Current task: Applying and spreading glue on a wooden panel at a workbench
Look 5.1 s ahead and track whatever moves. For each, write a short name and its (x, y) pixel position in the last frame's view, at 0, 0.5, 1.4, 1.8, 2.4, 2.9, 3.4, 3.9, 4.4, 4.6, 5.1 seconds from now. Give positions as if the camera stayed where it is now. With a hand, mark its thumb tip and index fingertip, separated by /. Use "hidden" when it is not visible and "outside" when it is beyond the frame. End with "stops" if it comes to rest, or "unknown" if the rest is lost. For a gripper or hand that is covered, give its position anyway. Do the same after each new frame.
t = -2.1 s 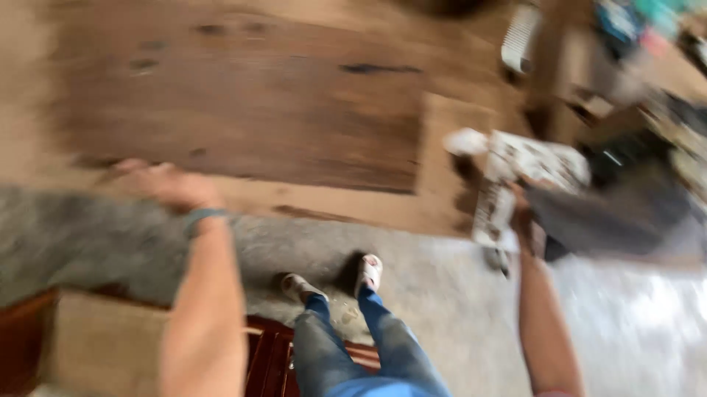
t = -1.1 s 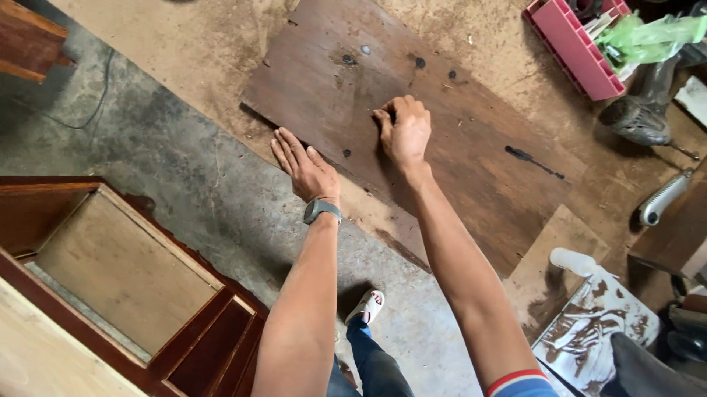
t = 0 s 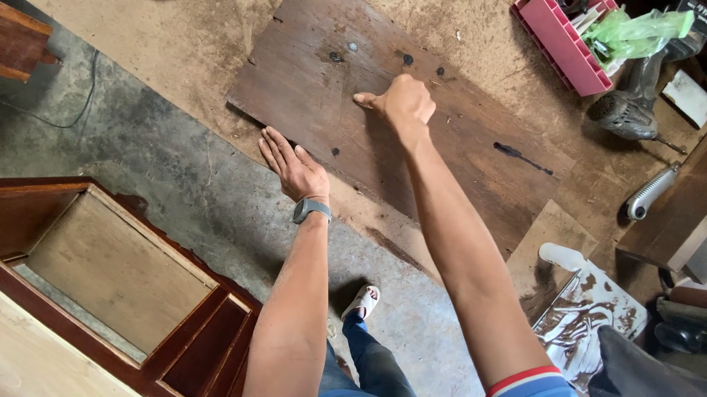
small white glue bottle with nozzle: (561, 257) (561, 257) (561, 257) (561, 257) (566, 257) (425, 155) (407, 127) stops
left hand: (294, 148)/(270, 129) (295, 147)/(270, 130) (349, 152)/(334, 120) (420, 162)/(423, 122) (366, 198)/(328, 176) (394, 206)/(315, 165) stops
right hand: (358, 105)/(390, 100) (431, 116)/(445, 122) (455, 286)/(481, 262) (490, 353)/(516, 343) (540, 249)/(578, 253) (419, 164)/(434, 150) (403, 130)/(415, 126) stops

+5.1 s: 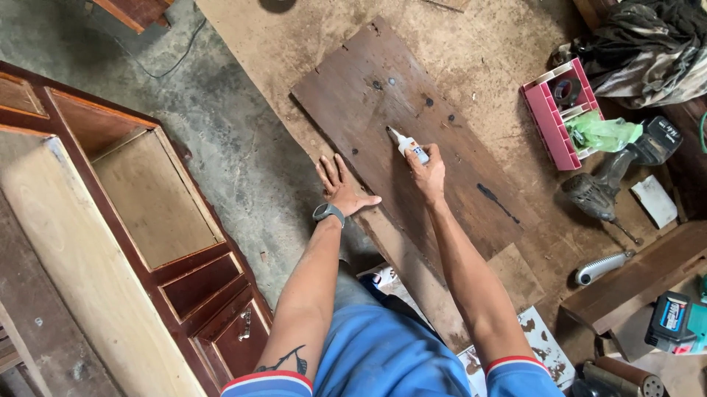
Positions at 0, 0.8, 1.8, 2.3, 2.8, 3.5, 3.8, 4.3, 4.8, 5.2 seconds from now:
small white glue bottle with nozzle: (412, 150) (534, 281) (544, 270) stops
left hand: (382, 203)/(335, 155) (384, 202)/(336, 152) (386, 205)/(342, 156) (383, 199)/(339, 155) (388, 201)/(347, 157) (387, 201)/(343, 158) (382, 197)/(338, 152) (266, 72)/(241, 69) (260, 57)/(237, 63) (259, 56)/(233, 61)
right hand: (408, 151)/(418, 152) (518, 268)/(549, 283) (496, 340)/(522, 360) (527, 332)/(548, 354) (523, 337)/(542, 343) (510, 335)/(518, 332) (491, 327)/(493, 327) (394, 74)/(393, 77) (375, 16)/(376, 17) (382, 19)/(380, 15)

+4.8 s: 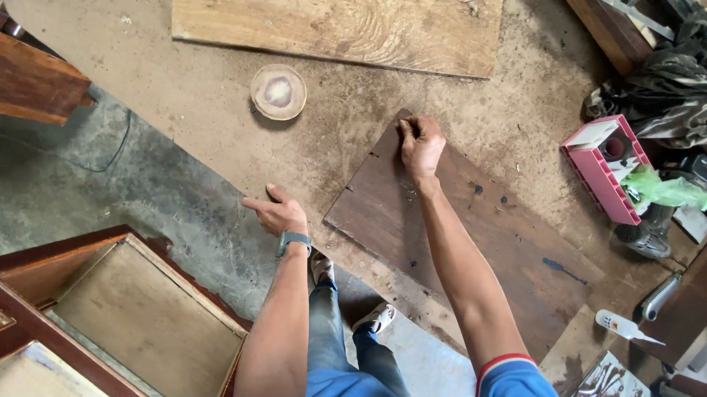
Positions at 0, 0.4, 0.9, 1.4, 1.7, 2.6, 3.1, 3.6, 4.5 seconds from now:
left hand: (270, 187)/(241, 200) (269, 188)/(238, 200) (268, 187)/(238, 199) (266, 187)/(236, 199) (265, 187)/(234, 199) (262, 188)/(232, 200) (261, 187)/(233, 200) (262, 185)/(234, 202) (229, 176)/(198, 189)
right hand: (400, 119)/(403, 121) (409, 121)/(408, 119) (407, 124)/(412, 113) (388, 145)/(412, 123) (387, 141)/(411, 115) (387, 148)/(391, 120) (388, 145)/(407, 115) (386, 143)/(409, 112) (544, 307)/(573, 312)

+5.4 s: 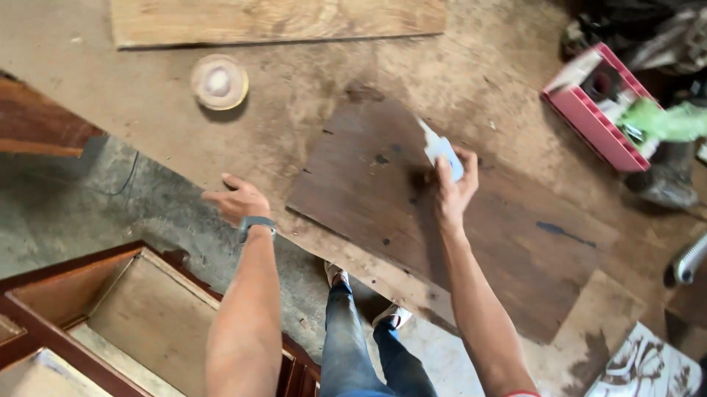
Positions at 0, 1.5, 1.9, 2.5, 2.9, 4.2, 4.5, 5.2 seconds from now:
small white glue bottle with nozzle: (443, 156) (394, 99) (394, 98) (396, 98) (402, 102) outside (705, 394) outside
left hand: (222, 181)/(199, 198) (225, 179)/(201, 195) (225, 178)/(199, 194) (225, 180)/(201, 195) (221, 181)/(199, 199) (625, 372)/(660, 368) (605, 384)/(627, 376) (573, 343)/(582, 346)
right hand: (440, 159)/(453, 152) (390, 90)/(400, 98) (389, 88)/(399, 96) (391, 89)/(401, 98) (398, 97)/(410, 98) (680, 390)/outside (683, 384)/outside (694, 378)/outside

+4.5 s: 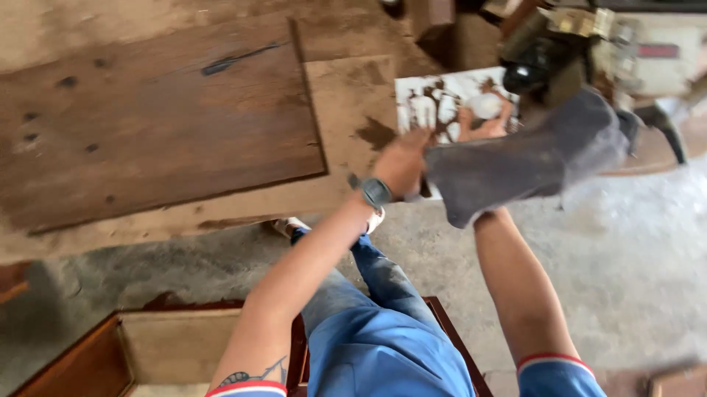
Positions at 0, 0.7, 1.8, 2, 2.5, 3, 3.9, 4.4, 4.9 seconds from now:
small white glue bottle with nozzle: (484, 106) (482, 102) (479, 102) (478, 103) (408, 154) (363, 185) stops
left hand: (426, 165)/(434, 143) (333, 159)/(340, 156) (323, 164)/(300, 129) (327, 167)/(306, 131) (327, 168)/(304, 130) (325, 167)/(301, 129) (323, 168)/(305, 129) (324, 175)/(319, 149) (325, 174)/(307, 143)
right hand: (467, 112)/(499, 100) (460, 101)/(496, 93) (464, 102)/(494, 92) (463, 103)/(493, 93) (386, 156)/(403, 135) (347, 196)/(369, 175) (350, 197)/(368, 178) stops

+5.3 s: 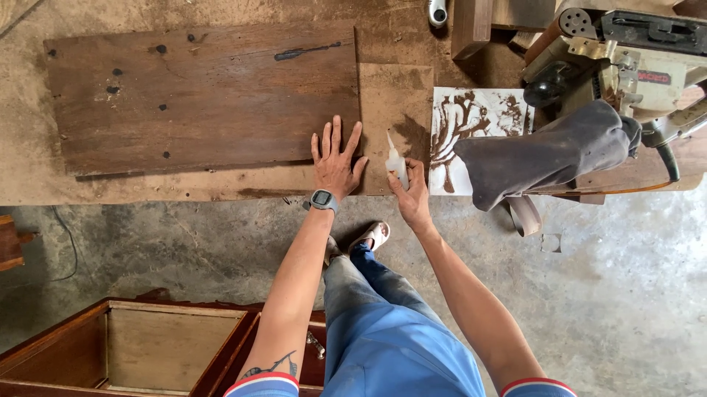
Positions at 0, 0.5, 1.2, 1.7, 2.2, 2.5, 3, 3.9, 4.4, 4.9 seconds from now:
small white glue bottle with nozzle: (397, 168) (409, 185) (449, 249) (447, 248) (422, 260) (417, 261) (395, 246) (379, 151) stops
left hand: (366, 157)/(358, 123) (364, 141)/(349, 113) (444, 135)/(430, 136) (375, 130)/(367, 134) (361, 128)/(359, 129) (353, 136)/(355, 119) (356, 146)/(341, 112) (240, 151)/(218, 135) stops
right hand: (388, 175)/(400, 162) (406, 196)/(418, 180) (432, 255)/(448, 242) (430, 257)/(444, 244) (406, 268)/(421, 255) (401, 268)/(416, 255) (383, 253)/(396, 239) (375, 146)/(384, 151) stops

